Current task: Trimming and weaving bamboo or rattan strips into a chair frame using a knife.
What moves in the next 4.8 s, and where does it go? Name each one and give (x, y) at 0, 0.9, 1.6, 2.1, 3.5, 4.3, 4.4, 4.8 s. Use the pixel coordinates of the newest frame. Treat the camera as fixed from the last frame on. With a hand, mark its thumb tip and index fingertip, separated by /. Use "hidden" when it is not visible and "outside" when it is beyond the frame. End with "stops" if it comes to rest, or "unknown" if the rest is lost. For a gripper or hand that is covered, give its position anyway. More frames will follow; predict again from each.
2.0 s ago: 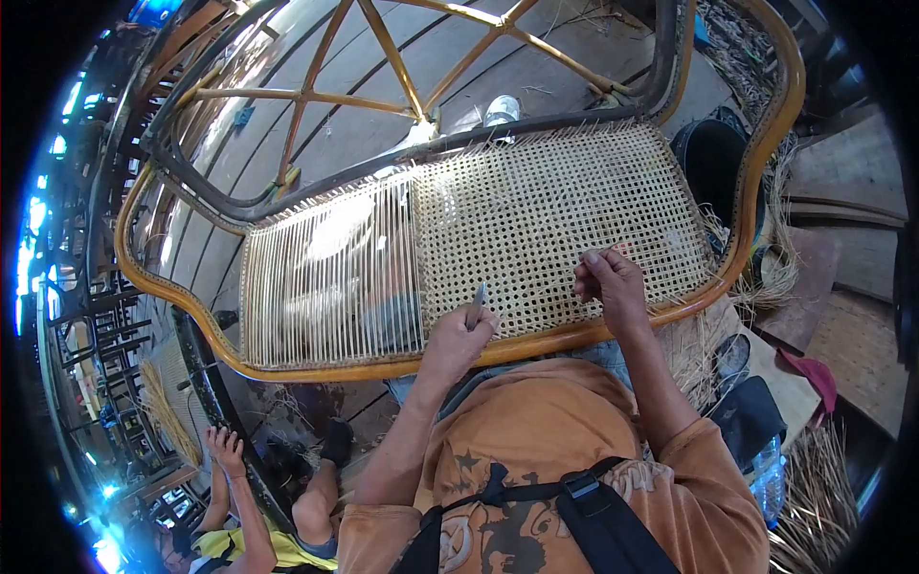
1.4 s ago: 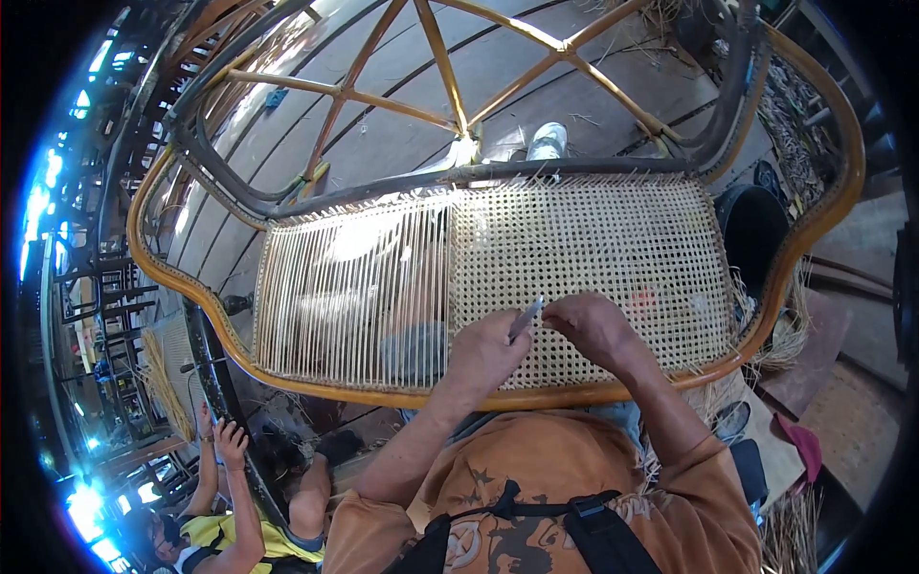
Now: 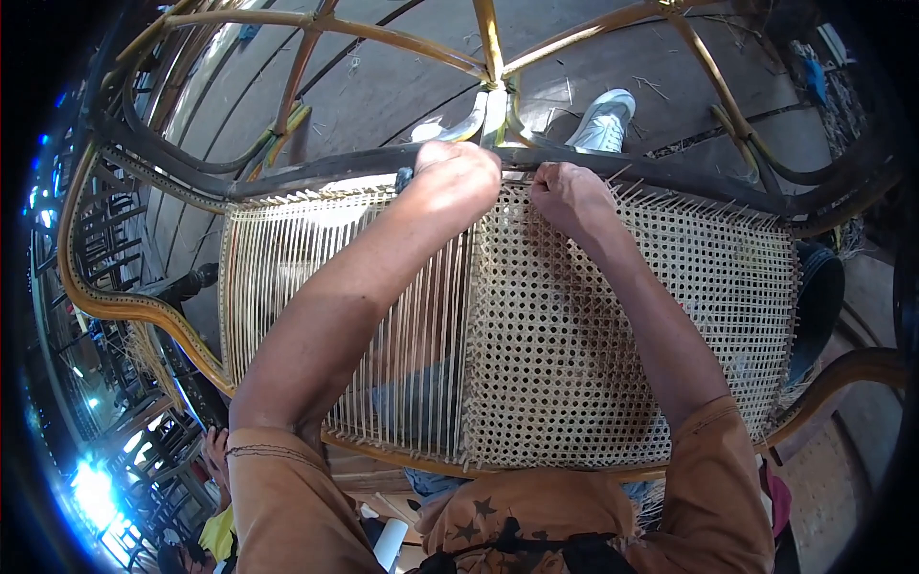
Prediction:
knife with dark handle: (408, 178) hidden (331, 236) (386, 202) (376, 200) (346, 242) (349, 230) (388, 208)
thin rattan strip: hidden (514, 189) (458, 221) (500, 195) (491, 184) (473, 207) (474, 200) (496, 193)
left hand: (468, 164)/(471, 165) (466, 187)/(471, 184) (435, 224)/(407, 223) (458, 198)/(451, 203) (458, 203)/(447, 200) (451, 218)/(422, 219) (459, 207)/(430, 207) (453, 209)/(452, 209)
right hand: (541, 182)/(544, 187) (530, 183)/(537, 184) (534, 161)/(537, 156) (518, 193)/(521, 185) (518, 194)/(519, 186) (505, 184)/(501, 183) (486, 198)/(488, 203) (515, 202)/(522, 202)

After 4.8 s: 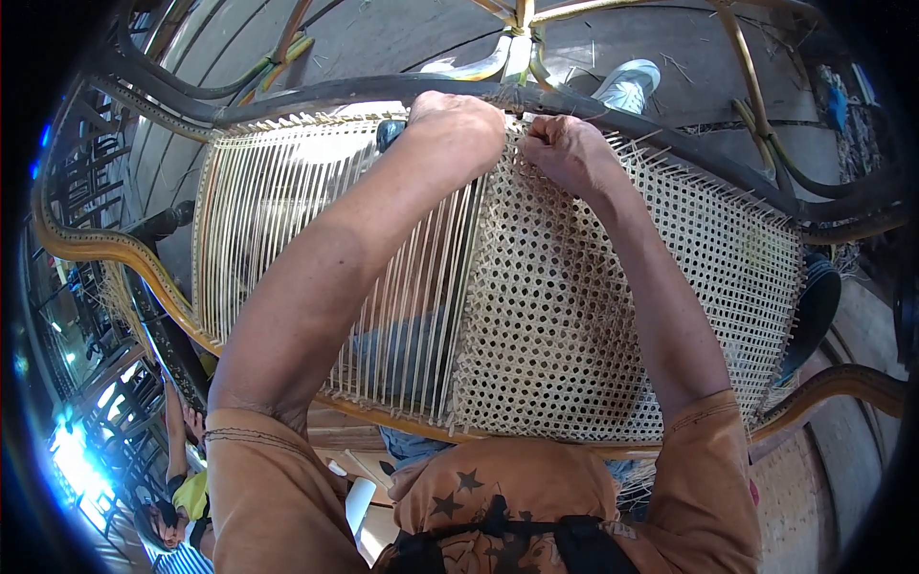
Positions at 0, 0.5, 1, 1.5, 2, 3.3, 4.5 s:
knife with dark handle: (393, 135) (412, 105) (414, 117) (413, 111) (363, 121) (501, 124) (476, 144)
thin rattan strip: (514, 135) (522, 138) (527, 141) (525, 137) (501, 142) (514, 137) (501, 155)
left hand: (467, 143)/(464, 145) (480, 138)/(479, 132) (482, 142)/(483, 146) (483, 140)/(486, 138) (445, 152)/(441, 145) (482, 147)/(481, 146) (468, 174)/(463, 183)
right hand: (532, 148)/(538, 150) (527, 150)/(538, 154) (537, 152)/(548, 159) (520, 140)/(532, 136) (522, 148)/(531, 141) (535, 154)/(523, 147) (526, 133)/(525, 122)

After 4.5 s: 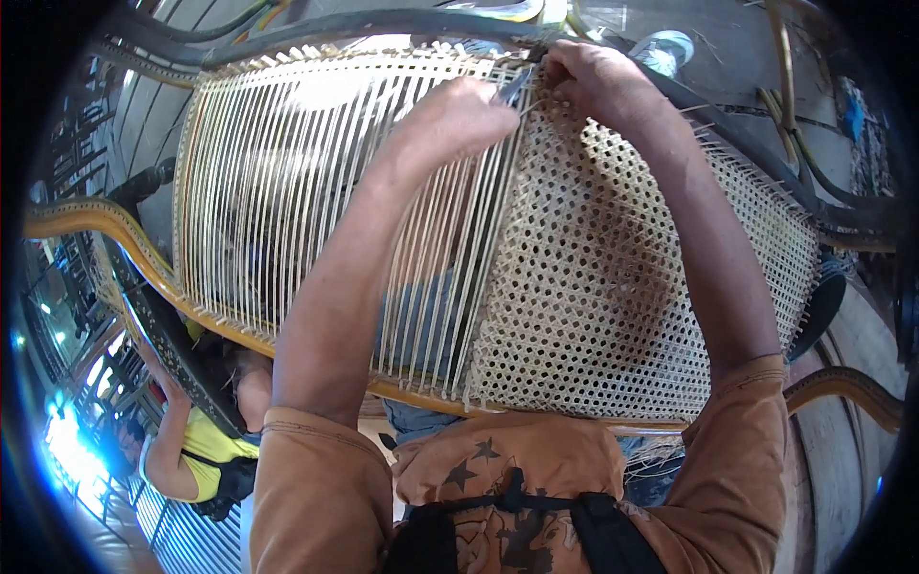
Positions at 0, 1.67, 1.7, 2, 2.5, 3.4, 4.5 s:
knife with dark handle: (507, 90) (507, 98) (509, 99) (514, 96) (525, 91) (506, 68) (444, 126)
thin rattan strip: (531, 106) (573, 74) (573, 74) (581, 77) (589, 77) (609, 61) hidden
left hand: (496, 122)/(488, 132) (509, 119)/(489, 132) (510, 121)/(489, 133) (511, 116)/(491, 119) (501, 123)/(500, 132) (526, 84)/(515, 93) (514, 68)/(500, 79)
right hand: (559, 86)/(558, 75) (608, 68)/(624, 73) (609, 68)/(625, 73) (609, 65)/(627, 72) (613, 61)/(630, 68) (543, 84)/(540, 80) (706, 420)/(701, 412)

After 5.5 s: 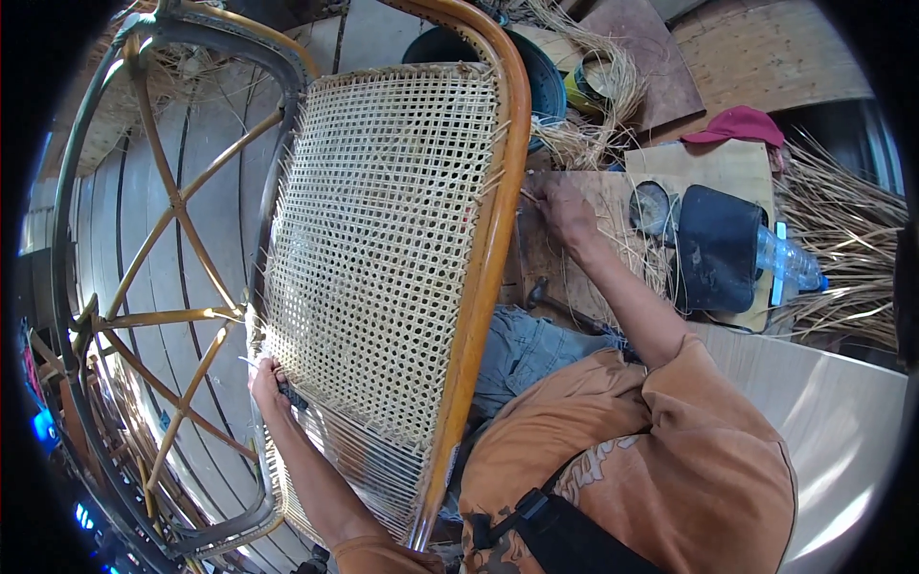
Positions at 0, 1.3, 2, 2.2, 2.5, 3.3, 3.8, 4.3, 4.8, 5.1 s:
knife with dark handle: (290, 393) (279, 362) (275, 357) (273, 356) (274, 358) (319, 464) (324, 447) (278, 365) (283, 365) (285, 370)
left hand: (268, 358)/(269, 359) (277, 344)/(283, 344) (277, 344)/(283, 343) (277, 345)/(282, 343) (278, 347)/(283, 345) (284, 419)/(290, 419) (290, 408)/(294, 404) (282, 364)/(282, 360) (287, 367)/(293, 369) (287, 370)/(292, 372)
right hand: (541, 203)/(540, 191) (286, 322)/(286, 315) (283, 320)/(280, 315) (283, 315)/(278, 311) (283, 319)/(281, 314) (561, 223)/(561, 219) (489, 209)/(482, 197) (278, 344)/(276, 341) (286, 350)/(278, 348) (281, 359)/(275, 359)

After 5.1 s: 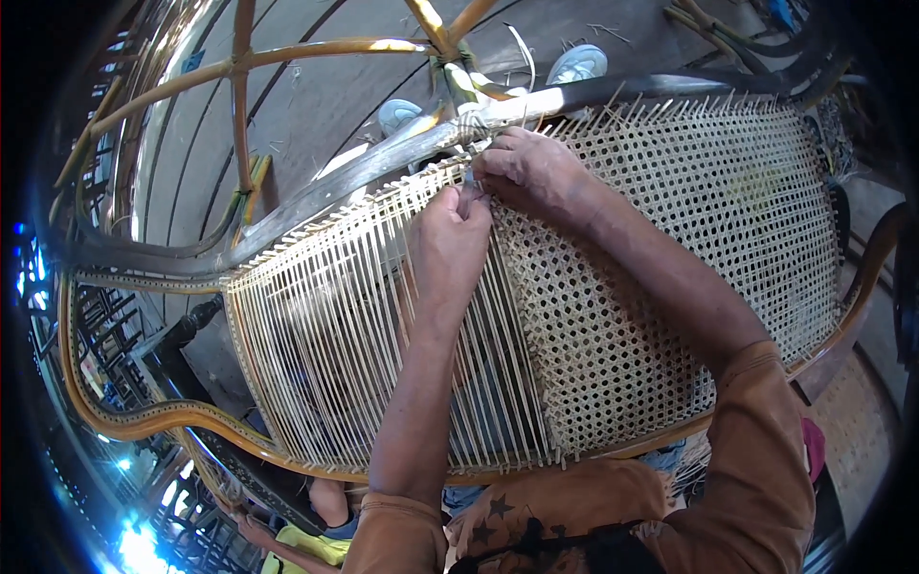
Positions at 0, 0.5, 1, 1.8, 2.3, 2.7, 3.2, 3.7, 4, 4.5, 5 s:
knife with dark handle: (468, 197) (458, 202) (457, 202) (458, 200) (435, 176) (462, 162) (467, 165) (474, 159) (471, 159) (476, 166) (472, 170)
thin rattan strip: (531, 65) (531, 65) (531, 65) (531, 65) (531, 65) (531, 65) (529, 70) (497, 107) (509, 104) (518, 101) (519, 121)
left hand: (475, 203)/(472, 207) (474, 203)/(469, 203) (472, 202)/(470, 205) (472, 205)/(473, 213) (450, 179)/(440, 184) (489, 174)/(461, 189) (488, 186)/(467, 195) (485, 181)/(456, 191) (479, 177)/(449, 195) (487, 182)/(461, 193) (493, 179)/(465, 191)
right hand: (486, 186)/(477, 174) (499, 178)/(479, 172) (505, 182)/(477, 175) (494, 187)/(482, 186) (496, 194)/(489, 184) (516, 197)/(510, 184) (517, 141)/(527, 137) (522, 128)/(532, 132) (526, 124)/(537, 129) (532, 123)/(535, 128) (521, 122)/(536, 126)

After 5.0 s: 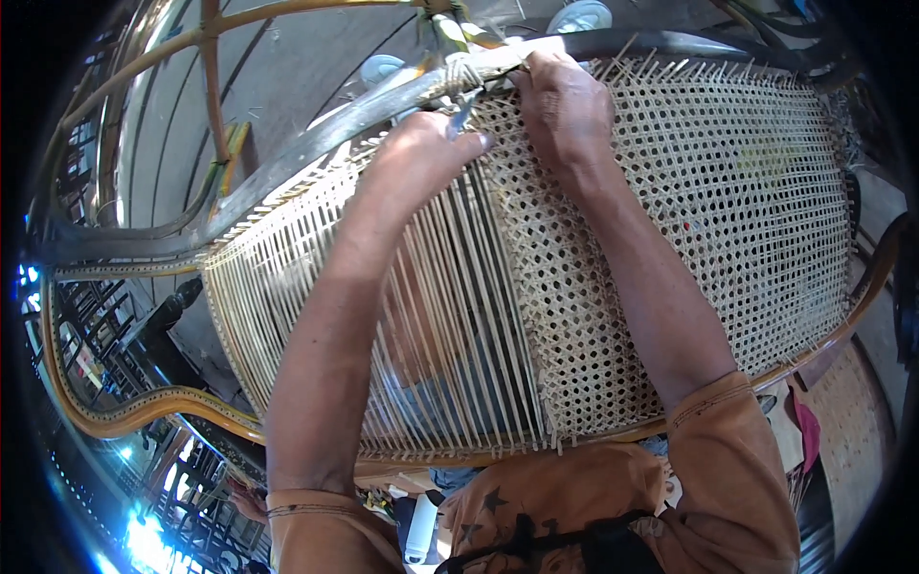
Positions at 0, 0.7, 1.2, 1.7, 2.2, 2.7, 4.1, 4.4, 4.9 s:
knife with dark handle: (458, 123) (428, 118) (455, 114) (479, 153) (455, 143) (415, 162) (426, 121) (514, 65) (477, 43)
thin rattan strip: (511, 69) (520, 14) (515, 5) (526, 0) stops
left hand: (481, 133)/(450, 147) (436, 129)/(425, 147) (460, 123)/(451, 118) (465, 159)/(474, 130) (446, 166)/(455, 144) (401, 177)/(412, 142) (376, 48)/(435, 52) (379, 112)/(394, 108) (415, 177)/(414, 161)
right hand: (514, 73)/(531, 77) (518, 120)/(524, 115) (490, 138)/(496, 126) (495, 139)/(500, 131) (496, 142)/(493, 130) (519, 138)/(498, 121) (450, 123)/(437, 116) (497, 104)/(513, 75) (450, 106)/(458, 73)

